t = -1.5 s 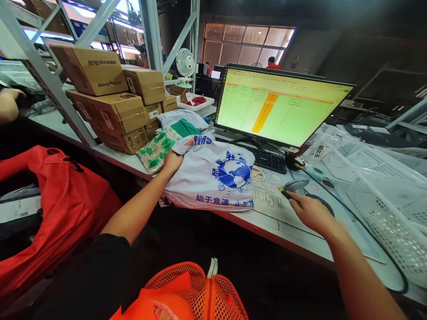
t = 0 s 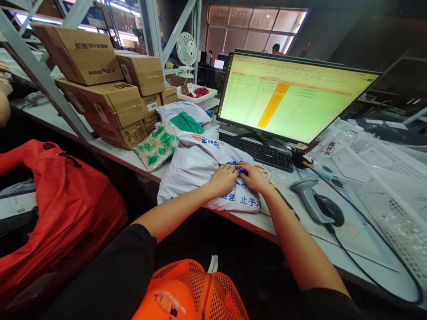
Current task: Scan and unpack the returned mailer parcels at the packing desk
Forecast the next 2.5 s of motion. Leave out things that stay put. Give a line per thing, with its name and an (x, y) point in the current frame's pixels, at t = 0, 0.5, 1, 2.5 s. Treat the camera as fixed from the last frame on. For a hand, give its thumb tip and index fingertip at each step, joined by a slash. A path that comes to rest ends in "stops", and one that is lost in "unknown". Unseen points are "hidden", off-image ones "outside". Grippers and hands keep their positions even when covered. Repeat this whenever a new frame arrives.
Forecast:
left hand: (235, 178)/(235, 175) (236, 183)/(234, 189) (251, 181)/(243, 186) (235, 205)/(246, 185)
right hand: (239, 174)/(231, 169) (237, 175)/(231, 169) (234, 172)/(231, 166) (253, 169)/(248, 160)

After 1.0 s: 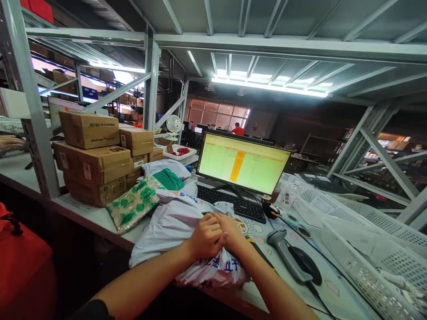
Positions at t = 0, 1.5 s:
large white EMS mailer with blue globe print: (190, 238) (182, 232)
left hand: (226, 235)/(219, 242) (212, 268)/(222, 242)
right hand: (211, 226)/(207, 221) (228, 222)/(223, 213)

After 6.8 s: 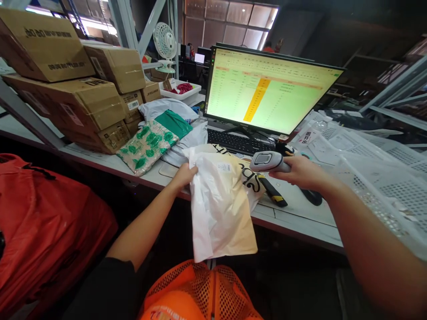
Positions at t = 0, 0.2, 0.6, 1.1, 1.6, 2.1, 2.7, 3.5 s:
gray handheld barcode scanner: (269, 163) (294, 169) (332, 168) (312, 161) (283, 151) (268, 154) (276, 157) hidden
white and pale yellow garment bag: (220, 204) (189, 172) (240, 123) (244, 189) (241, 197) (241, 197) (244, 198) (232, 197)
white and yellow garment bag with black lettering: (248, 178) (218, 187) (178, 171) stops
left hand: (198, 168)/(200, 168) (177, 145)/(175, 146) (230, 177)/(247, 170) (223, 215)/(243, 217) (246, 161)/(244, 160) (247, 170)/(240, 154) (250, 161)/(243, 154) (191, 201)/(212, 192)
right hand: (267, 174)/(273, 172) (290, 179)/(297, 180) (319, 181)/(327, 183) (303, 175)/(312, 176) (278, 159)/(284, 160) (266, 164)/(270, 164) (271, 165)/(274, 164) (254, 157)/(252, 151)

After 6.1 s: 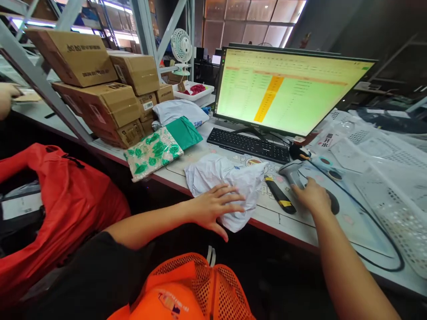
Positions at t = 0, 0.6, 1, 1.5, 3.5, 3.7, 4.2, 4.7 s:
small crumpled white mailer: (225, 185) (223, 187) (222, 181) (225, 182) (238, 155) (226, 168) (221, 170) (214, 167)
green leaf-patterned mailer: (153, 153) (152, 152) (168, 135) (174, 137) (159, 149) stops
left hand: (228, 234)/(242, 209) (171, 167)/(166, 151) (172, 151)/(177, 144) (171, 151)/(182, 142) (208, 152)/(213, 155) (202, 158)/(200, 163) (228, 170)/(226, 157) (244, 205)/(242, 180)
right hand: (290, 183)/(304, 178) (246, 204)/(242, 179) (228, 210)/(225, 184) (230, 212)/(228, 185) (261, 156)/(260, 163) (268, 157)/(268, 163) (226, 183)/(231, 166) unknown

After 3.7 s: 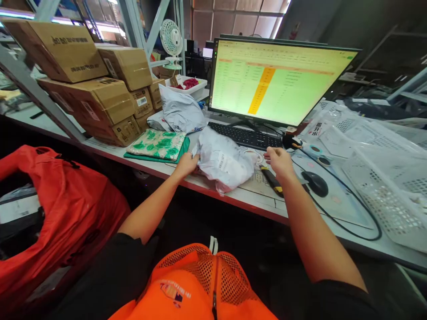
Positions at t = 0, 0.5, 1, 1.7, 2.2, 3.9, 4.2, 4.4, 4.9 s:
gray handheld barcode scanner: (289, 165) (289, 165) (278, 162) (258, 156) (292, 163) (294, 168) stops
black and yellow utility knife: (272, 180) (272, 180) (272, 180) (272, 180) (272, 180) (236, 167) (270, 169) (265, 172) (285, 183)
small crumpled white mailer: (223, 160) (219, 162) (213, 159) (213, 159) (220, 159) (215, 153) (221, 164) (226, 172) (224, 174)
left hand: (200, 151)/(198, 157) (226, 162)/(223, 150) (242, 193)/(239, 171) (252, 290)/(255, 275) (221, 186)/(229, 162) (191, 149)/(195, 155) unknown
right hand: (263, 147)/(263, 153) (224, 174)/(229, 158) unknown

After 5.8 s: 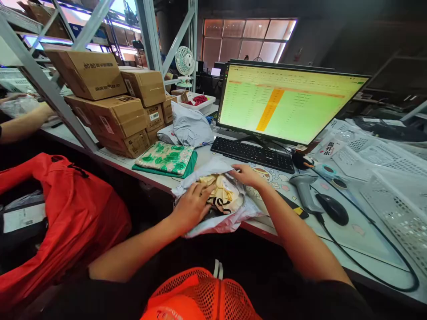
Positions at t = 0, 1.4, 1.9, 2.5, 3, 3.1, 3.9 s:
white and yellow 'beauty' garment bag: (220, 194) (246, 181) (232, 199) (222, 159) (231, 179) stops
left hand: (204, 205)/(211, 190) (224, 180)/(233, 180) (201, 191)/(206, 188) (223, 178)/(216, 170) (231, 195)/(227, 175) (231, 198)/(225, 176) (235, 200)/(222, 175)

